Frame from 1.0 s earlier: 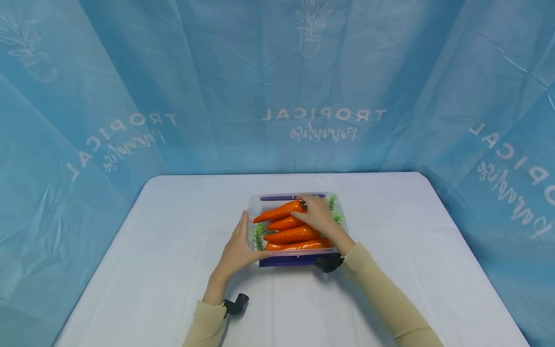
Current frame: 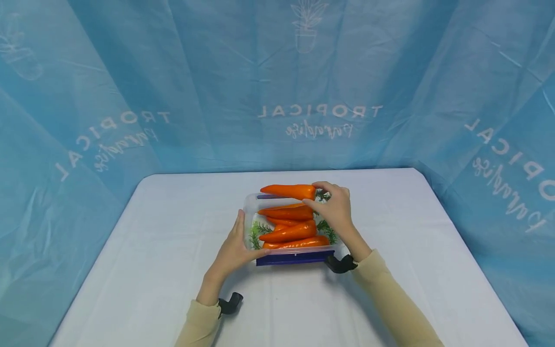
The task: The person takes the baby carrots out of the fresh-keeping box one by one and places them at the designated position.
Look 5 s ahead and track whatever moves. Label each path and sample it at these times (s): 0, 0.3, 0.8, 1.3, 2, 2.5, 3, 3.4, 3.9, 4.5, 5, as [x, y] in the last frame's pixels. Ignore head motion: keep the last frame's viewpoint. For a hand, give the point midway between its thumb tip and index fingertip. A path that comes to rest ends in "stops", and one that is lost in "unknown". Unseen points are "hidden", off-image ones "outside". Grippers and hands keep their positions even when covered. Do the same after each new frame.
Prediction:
orange carrot with green leaves: [291, 191] [320, 181] [354, 197] [354, 211] [349, 225] [349, 226] [351, 237] stops
right hand: [301, 192] [332, 187] [365, 205] [364, 218] [356, 233] [355, 234] [353, 212] [323, 210] [298, 218] [296, 226] [296, 228]

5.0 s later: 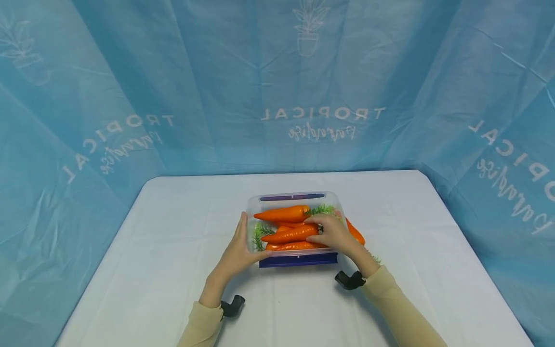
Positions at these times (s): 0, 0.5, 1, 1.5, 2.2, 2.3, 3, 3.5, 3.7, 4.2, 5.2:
orange carrot with green leaves: [294, 234] [293, 227] [308, 211] [332, 202] [359, 207] [360, 208] [362, 218] [360, 222] [361, 223] [361, 223] [357, 221]
right hand: [298, 230] [299, 225] [316, 212] [339, 207] [363, 212] [365, 213] [364, 222] [362, 226] [361, 227] [361, 225] [340, 207]

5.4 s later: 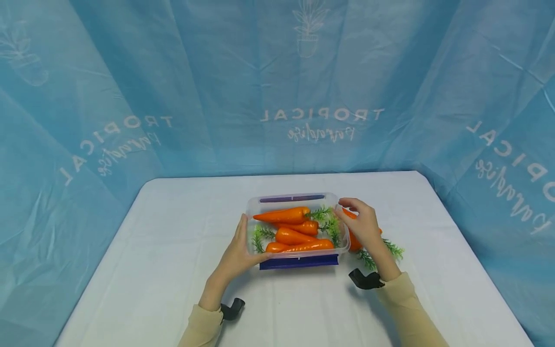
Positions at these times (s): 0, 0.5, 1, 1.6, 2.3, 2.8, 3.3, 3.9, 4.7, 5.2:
orange carrot with green leaves: [285, 216] [285, 216] [285, 216] [283, 217] [286, 216] [288, 210] [305, 204] [347, 194] [374, 209] [368, 215]
right hand: [330, 206] [304, 207] [291, 208] [290, 213] [290, 216] [292, 211] [312, 207] [354, 202] [379, 214] [375, 220]

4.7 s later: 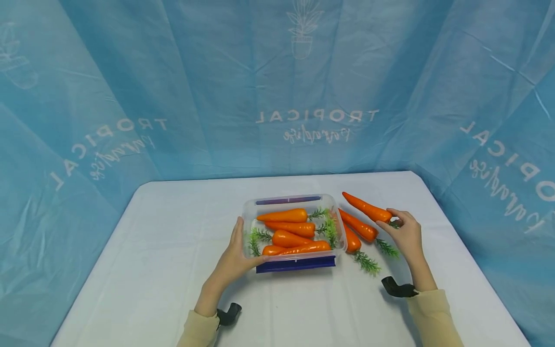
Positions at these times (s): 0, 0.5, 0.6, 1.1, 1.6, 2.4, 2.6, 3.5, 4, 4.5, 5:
orange carrot with green leaves: [369, 210] [364, 216] [364, 216] [364, 219] [368, 223] stops
right hand: [375, 215] [371, 220] [371, 222] [371, 226] [372, 223] [335, 207] [323, 208] [300, 231] [298, 242] stops

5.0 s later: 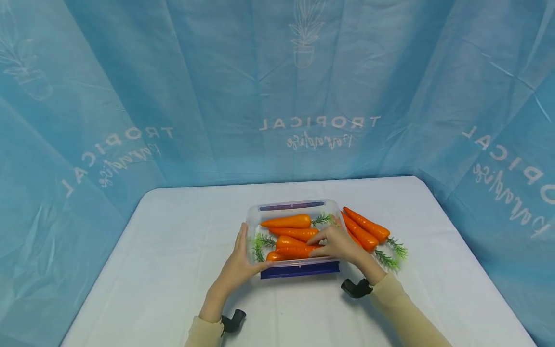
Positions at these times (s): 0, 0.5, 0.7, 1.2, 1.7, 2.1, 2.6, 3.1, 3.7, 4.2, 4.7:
orange carrot with green leaves: [303, 252] [297, 238] [291, 230] [301, 203] [345, 193] [366, 198] [374, 208] [375, 214] stops
right hand: [301, 250] [292, 237] [288, 230] [300, 204] [342, 194] [363, 198] [371, 210] [373, 217] [373, 214] [354, 210] [315, 221]

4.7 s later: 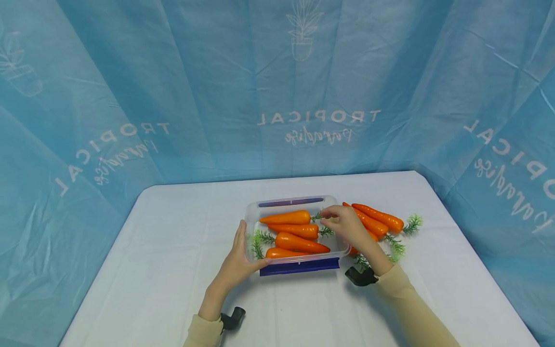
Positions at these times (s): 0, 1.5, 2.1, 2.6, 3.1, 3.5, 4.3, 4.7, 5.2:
orange carrot with green leaves: [297, 231] [296, 231] [296, 231] [296, 213] [331, 198] [354, 199] [357, 224] [354, 225] [350, 217]
right hand: [314, 218] [301, 232] [300, 231] [304, 217] [338, 205] [360, 206] [357, 227] [353, 231] [355, 226]

